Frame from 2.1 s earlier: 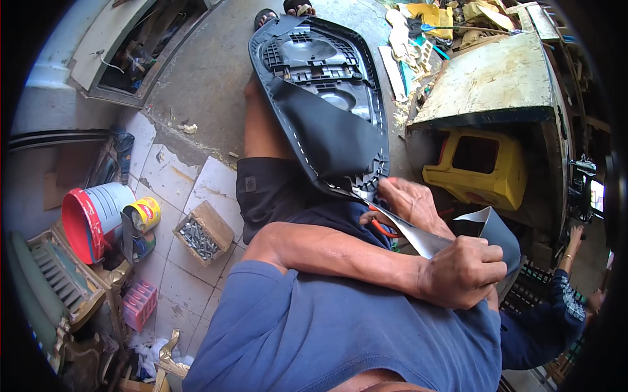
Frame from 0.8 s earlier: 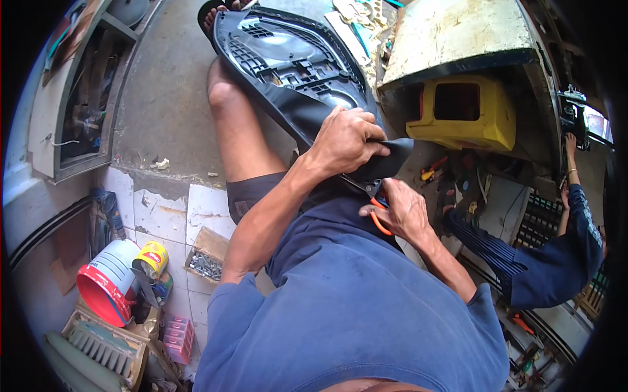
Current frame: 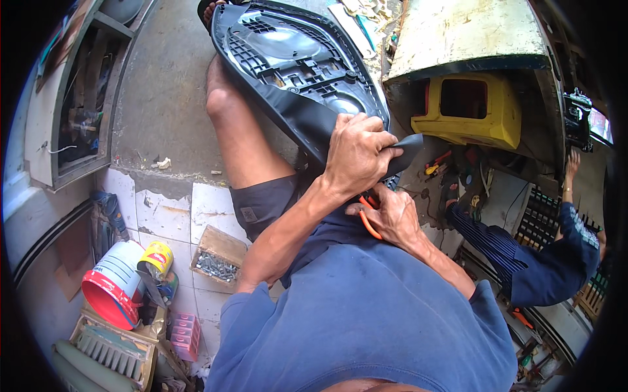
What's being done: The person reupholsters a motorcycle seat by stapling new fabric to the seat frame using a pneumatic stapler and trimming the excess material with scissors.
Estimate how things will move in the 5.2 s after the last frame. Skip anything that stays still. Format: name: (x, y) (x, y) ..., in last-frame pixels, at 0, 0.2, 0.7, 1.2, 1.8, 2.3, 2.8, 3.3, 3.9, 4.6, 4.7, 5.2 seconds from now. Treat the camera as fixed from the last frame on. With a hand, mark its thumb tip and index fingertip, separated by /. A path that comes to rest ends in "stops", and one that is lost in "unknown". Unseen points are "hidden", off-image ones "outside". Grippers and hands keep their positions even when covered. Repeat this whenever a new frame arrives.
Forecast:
black motorcycle seat: (302, 80) (299, 78) (293, 75) (299, 85) (286, 91) (287, 132) (279, 128) (268, 137) (267, 136) (262, 136) (261, 135) (257, 138)
orange-handled scissors: (368, 211) (360, 210) (346, 206) (324, 184) (397, 178) (400, 171) (395, 155) (399, 160) (392, 164) (379, 169) (382, 168) (368, 174)
large black vinyl offcut: (392, 149) (398, 151) (396, 140) (330, 135) (390, 134) (371, 126) (361, 101) (362, 102) (362, 99) (362, 91) (363, 90) (361, 77)
left hand: (398, 155)/(394, 143) (399, 154)/(394, 142) (398, 143)/(395, 126) (222, 76)/(206, 70) (247, 157)/(245, 151) (371, 175)/(382, 143) (383, 145)/(378, 127) (382, 144)/(378, 129) (385, 134)/(381, 124) (387, 118)/(382, 107) (389, 118)/(382, 108) (373, 96)/(369, 94)
right hand: (348, 210)/(374, 202) (348, 201)/(365, 195) (323, 182)/(328, 147) (307, 185)/(339, 182) (390, 191)/(413, 173) (397, 182)/(407, 159) (398, 166)/(394, 141) (400, 168)/(400, 142) (393, 176)/(398, 147) (384, 181)/(384, 153) (386, 181)/(386, 154) (370, 194)/(370, 158)

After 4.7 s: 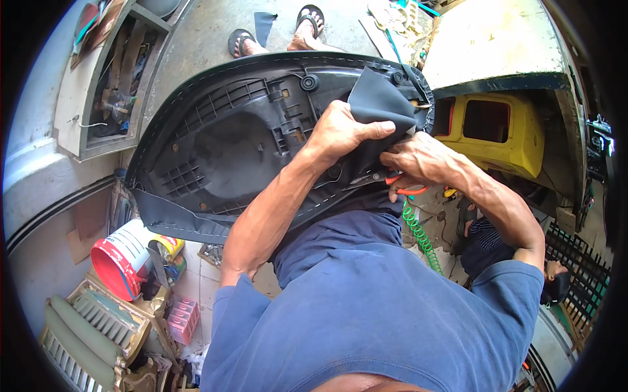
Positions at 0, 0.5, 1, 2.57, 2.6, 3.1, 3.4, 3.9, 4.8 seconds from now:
black motorcycle seat: (275, 137) (271, 139) (269, 138) (292, 141) (294, 134) (286, 137) (280, 139) (300, 97) (307, 95)
orange-handled scissors: (391, 181) (375, 186) (363, 191) (323, 222) (323, 217) (325, 211) (367, 216) (427, 63) (395, 234)
large black vinyl offcut: (379, 103) (378, 90) (349, 72) (155, 34) (170, 12) (294, 11) (332, 20) hidden hidden
narrow black vinyl strip: (169, 213) (169, 213) (169, 213) (169, 213) (169, 213) (169, 213) (169, 213) (169, 213) (380, 174)
left hand: (395, 130)/(392, 121) (382, 108)/(380, 106) (366, 83)/(374, 79) (107, 3)/outside unknown
right hand: (394, 195)/(396, 168) (375, 206)/(380, 171) (364, 214)/(372, 178) (317, 234)/(330, 200) (317, 233)/(331, 200) (333, 226)/(340, 203) (354, 224)/(366, 198) (407, 67)/(423, 58) (395, 228)/(383, 238)

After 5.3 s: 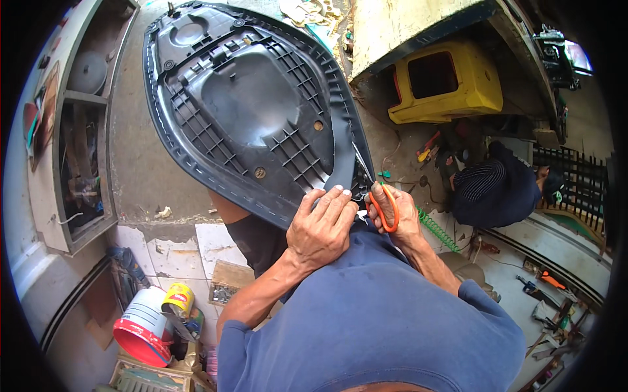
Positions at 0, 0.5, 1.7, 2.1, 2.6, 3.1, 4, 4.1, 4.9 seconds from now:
black motorcycle seat: (255, 113) (259, 104) (258, 100) (256, 103) (254, 106) (251, 106) (251, 99) (250, 98) (246, 104)
orange-handled scissors: (375, 191) (373, 190) (367, 185) (365, 173) (363, 163) (363, 154) (365, 147) (361, 148) (358, 125)
narrow black vinyl strip: (342, 167) (345, 170) (342, 181) (338, 184) (335, 191) (332, 198) (323, 211) (320, 214) (309, 225)
left hand: (344, 212)/(349, 207) (349, 216)/(352, 207) (332, 222)/(338, 213) (326, 225)/(335, 215) (328, 223)/(329, 219) (329, 224)/(325, 226) (317, 230)/(311, 235) (315, 232)/(309, 237) (300, 249)/(292, 251)
right hand: (376, 181)/(369, 203) (373, 179)/(372, 203) (375, 170)/(366, 193) (374, 159)/(365, 184) (370, 152)/(365, 177) (364, 141)/(361, 166) (369, 133)/(361, 163) (365, 137)/(359, 164) (360, 109)/(359, 141)

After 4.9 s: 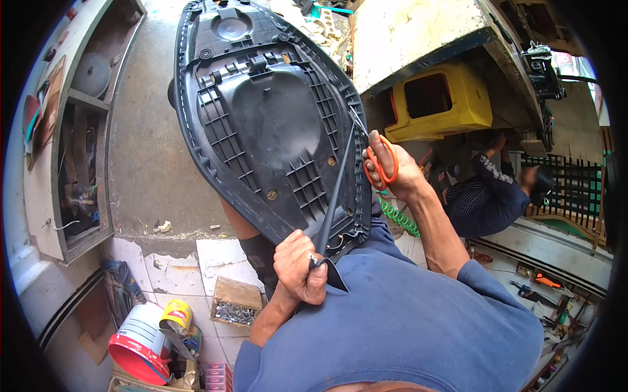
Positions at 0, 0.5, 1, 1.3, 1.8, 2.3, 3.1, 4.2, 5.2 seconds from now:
black motorcycle seat: (273, 122) (284, 117) (275, 111) (278, 123) (289, 101) (289, 101) (301, 125) (306, 160) (285, 132)
orange-handled scissors: (374, 147) (389, 142) (494, 13) (494, 13) (494, 13) (494, 13) (494, 13) hidden hidden
narrow black vinyl strip: (324, 240) (324, 252) (323, 251) (313, 258) (157, 215) (157, 215) hidden hidden hidden
left hand: (324, 262)/(314, 264) (321, 271)/(304, 276) (324, 254)/(311, 264) (303, 262)/(293, 269) (239, 143)/(218, 130) (275, 98)/(272, 116) (134, 207)/(118, 219) (151, 304)/(119, 281) (197, 252)/(190, 242)
right hand: (373, 132)/(368, 161) (379, 136)/(382, 149) (502, 5)/(511, 9) (326, 88)/(343, 70) (293, 140)/(294, 106) (274, 154)/(266, 133) (282, 162)/(294, 109) (389, 125)/(338, 112) (359, 124)/(354, 100)

